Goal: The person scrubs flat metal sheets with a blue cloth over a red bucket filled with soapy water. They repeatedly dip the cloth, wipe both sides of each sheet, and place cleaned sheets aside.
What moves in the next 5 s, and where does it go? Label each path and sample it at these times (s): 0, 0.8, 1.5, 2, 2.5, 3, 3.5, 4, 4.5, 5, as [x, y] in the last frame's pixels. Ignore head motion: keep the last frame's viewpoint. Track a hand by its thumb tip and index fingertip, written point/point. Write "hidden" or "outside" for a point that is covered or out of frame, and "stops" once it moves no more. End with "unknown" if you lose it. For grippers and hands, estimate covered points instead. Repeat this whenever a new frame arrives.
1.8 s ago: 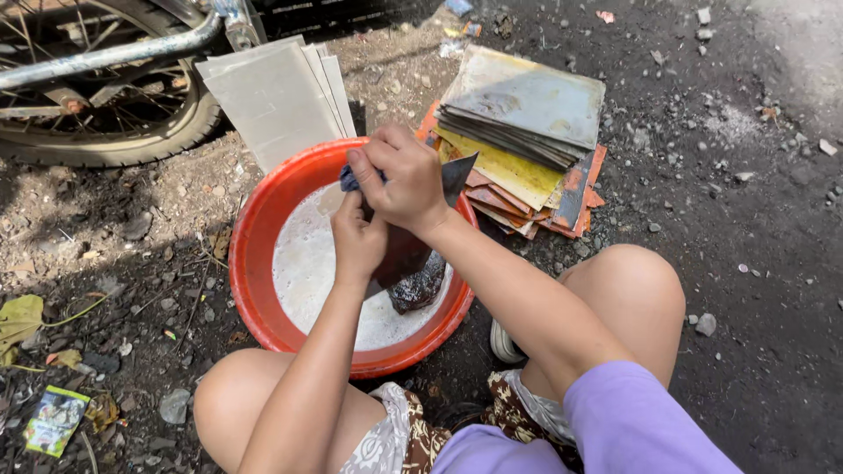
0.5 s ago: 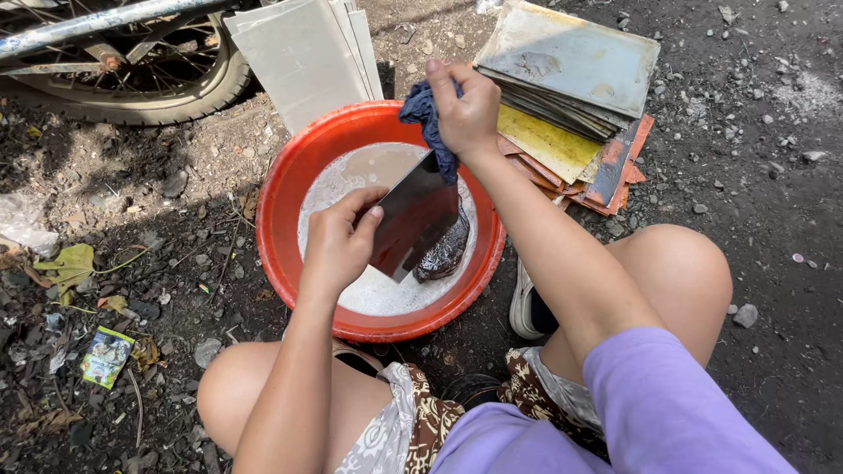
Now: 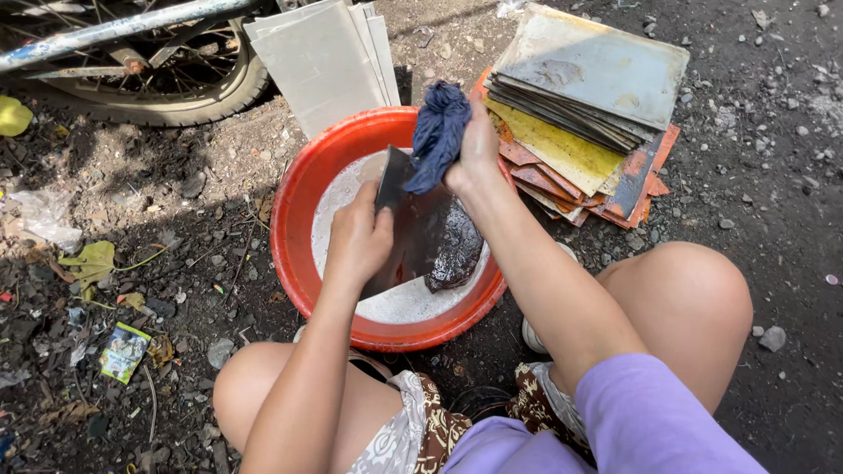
blue cloth: [439, 132] [440, 202] [415, 207] [437, 198] [429, 202] [429, 196] [441, 192] [481, 160] [427, 125] [393, 168]
gray metal sheet with a rust spot: [406, 224] [393, 230] [386, 246] [386, 243] [385, 242] [390, 250] [397, 249] [391, 237] [447, 201] [448, 217]
left hand: [386, 207]/[380, 173] [368, 221]/[353, 173] [350, 239]/[318, 204] [354, 235]/[323, 203] [355, 237]/[323, 206] [360, 242]/[329, 214] [356, 233]/[332, 219] [328, 232]/[319, 216] [360, 241]/[338, 222] [411, 194]/[406, 192]
right hand: [477, 89]/[437, 92] [442, 190]/[447, 178] [413, 211]/[417, 193] [434, 208]/[438, 191] [425, 207]/[427, 194] [428, 191]/[439, 175] [437, 192]/[438, 178] [475, 146]/[481, 138] [427, 144]/[434, 114] [399, 179]/[406, 154]

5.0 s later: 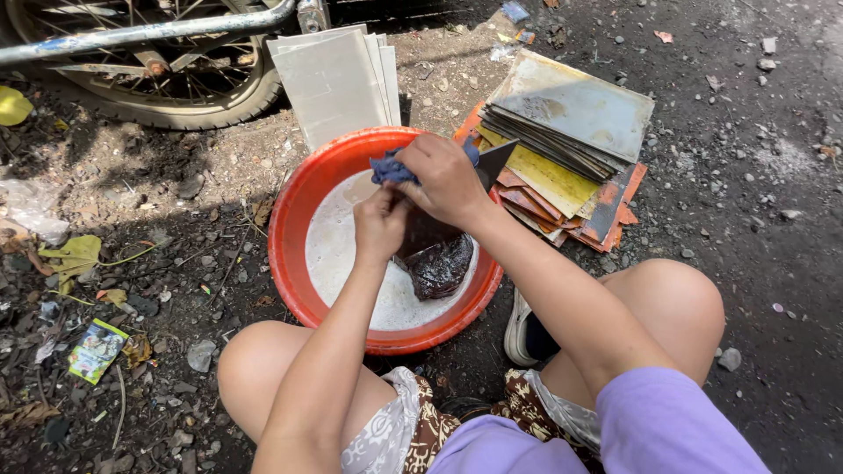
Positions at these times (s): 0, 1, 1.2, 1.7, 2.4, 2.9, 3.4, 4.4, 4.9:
blue cloth: [393, 167] [381, 160] [374, 199] [450, 219] [338, 198] [410, 206] [410, 236] [440, 224] [450, 220]
gray metal sheet with a rust spot: [437, 217] [395, 245] [413, 229] [402, 220] [371, 221] [356, 243] [358, 232] [326, 64] [321, 75]
left hand: [405, 196]/[400, 194] [369, 208]/[363, 187] [360, 241]/[353, 230] [369, 218]/[371, 222] [337, 227]/[328, 217] [326, 245]/[316, 246] [319, 227]/[311, 223] [294, 23]/[282, 5] [397, 69]/[396, 49]
right hand: [397, 178]/[406, 156] [389, 168]/[402, 139] [377, 208]/[376, 187] [456, 221]/[458, 210] [346, 206]/[346, 179] [409, 213]/[413, 196] [413, 242]/[410, 221] [450, 181]/[451, 171] [515, 159]/[520, 149]

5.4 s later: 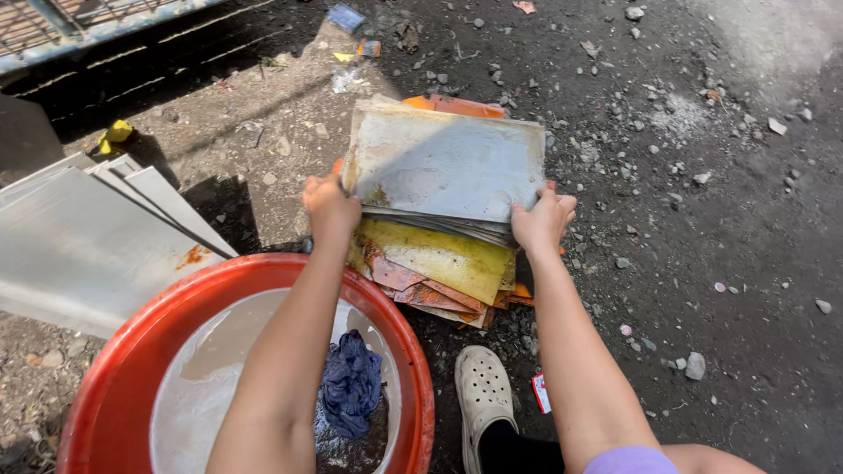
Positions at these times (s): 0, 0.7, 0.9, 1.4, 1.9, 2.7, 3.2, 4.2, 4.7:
blue cloth: [350, 383] [350, 383] [350, 383] [341, 385] [284, 316] [318, 322] [260, 319] outside [297, 399]
gray metal sheet with brown stains: [447, 161] [421, 177] [354, 209] [85, 380] outside outside outside outside outside
left hand: [354, 198]/[343, 182] [329, 219]/[315, 220] [279, 247]/[274, 243] outside outside outside outside outside outside
right hand: [517, 207]/[546, 190] [488, 220]/[525, 204] [439, 238]/[474, 212] [326, 393]/[306, 338] [307, 320]/[279, 284] [326, 336]/[317, 319] [277, 318]/[265, 296] outside [298, 414]/[303, 370]

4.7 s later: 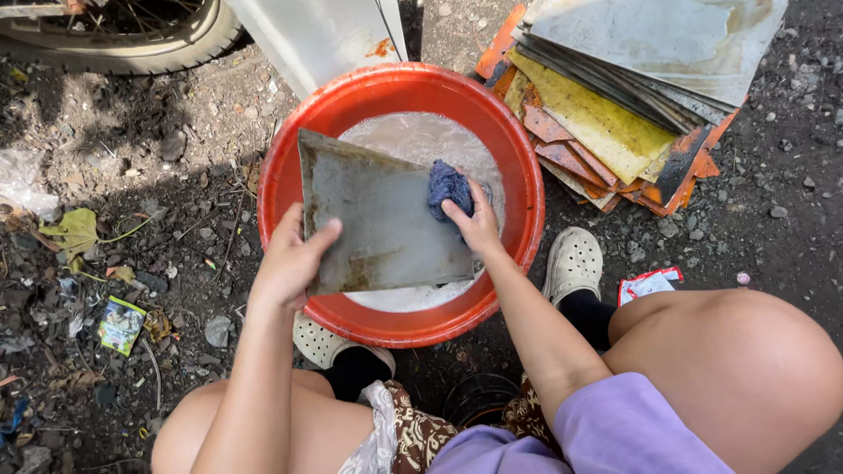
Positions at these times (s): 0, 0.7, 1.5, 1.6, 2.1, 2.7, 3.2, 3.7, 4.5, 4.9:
blue cloth: [448, 191] [453, 188] [435, 223] [381, 237] [442, 243] [460, 231] [352, 192] [448, 220] [372, 241] [460, 242]
gray metal sheet with brown stains: [382, 221] [380, 234] [367, 238] [372, 236] [363, 243] [376, 229] [381, 225] [370, 231] [369, 223] [370, 231]
left hand: [336, 228]/[330, 204] [337, 240]/[315, 224] [326, 240]/[306, 230] [329, 240]/[309, 227] [324, 250]/[308, 237] [334, 240]/[311, 226] [333, 243]/[308, 236] [328, 240]/[300, 230] [321, 242]/[298, 232] [326, 237]/[301, 223]
right hand: [444, 204]/[456, 173] [444, 183]/[460, 166] [428, 223]/[442, 204] [378, 249]/[387, 221] [437, 251]/[447, 230] [458, 245]/[469, 224] [359, 219]/[367, 185] [444, 233]/[454, 205] [376, 277]/[379, 245] [459, 254]/[466, 232]

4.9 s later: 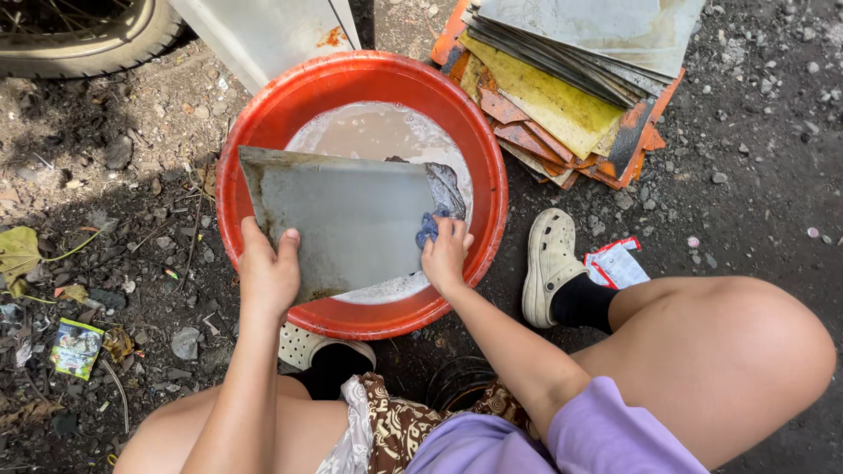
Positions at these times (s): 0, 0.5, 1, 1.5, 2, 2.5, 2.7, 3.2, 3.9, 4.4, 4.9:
blue cloth: [431, 230] [293, 188] [292, 127] [509, 78] [477, 204] [346, 202] [421, 190] [414, 178] [433, 217] [398, 176] [401, 136]
gray metal sheet with brown stains: [339, 221] [359, 222] [355, 225] [387, 119] [334, 212] [348, 250] [350, 250] [346, 244] [346, 246] [350, 243] [334, 238]
left hand: [294, 229]/[266, 217] [318, 244]/[287, 223] [321, 229]/[289, 208] [331, 229]/[305, 228] [256, 212]/[244, 196] [308, 243]/[270, 223] [305, 245]/[269, 224] [305, 249]/[270, 233] [310, 248]/[275, 236] [312, 244]/[281, 232] [289, 247]/[267, 242]
right hand: [431, 242]/[436, 220] [300, 195]/[295, 167] [274, 148]/[280, 95] [527, 23]/[540, 29] [484, 158]/[489, 167] [351, 219]/[343, 201] [411, 192]/[407, 173] [415, 196]/[407, 172] [430, 228]/[426, 207] [401, 197]/[385, 173] [424, 157]/[399, 147]

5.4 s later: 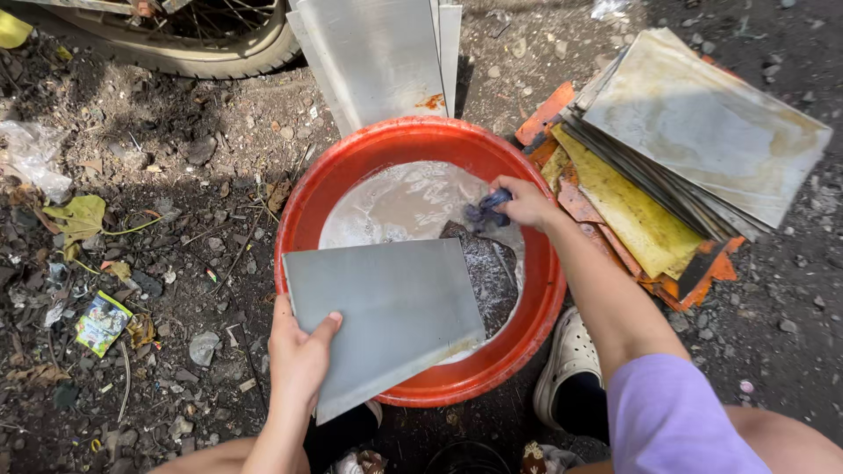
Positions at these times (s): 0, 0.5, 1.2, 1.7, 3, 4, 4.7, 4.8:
blue cloth: [489, 207] [451, 255] [450, 260] [424, 266] [466, 316] [431, 238] [413, 278] [459, 301]
left hand: [337, 316]/[315, 292] [341, 314]/[317, 291] [343, 320]/[313, 287] [336, 316]/[306, 291] [323, 316]/[296, 294] [338, 315]/[308, 291] [311, 298]/[302, 289] [303, 294]/[307, 291]
right hand: [494, 209]/[492, 197] [474, 248]/[478, 213] [440, 281]/[435, 266] [411, 271]/[408, 240] [446, 324]/[454, 293] [422, 240]/[424, 219] [406, 294]/[409, 266] [448, 308]/[456, 280]

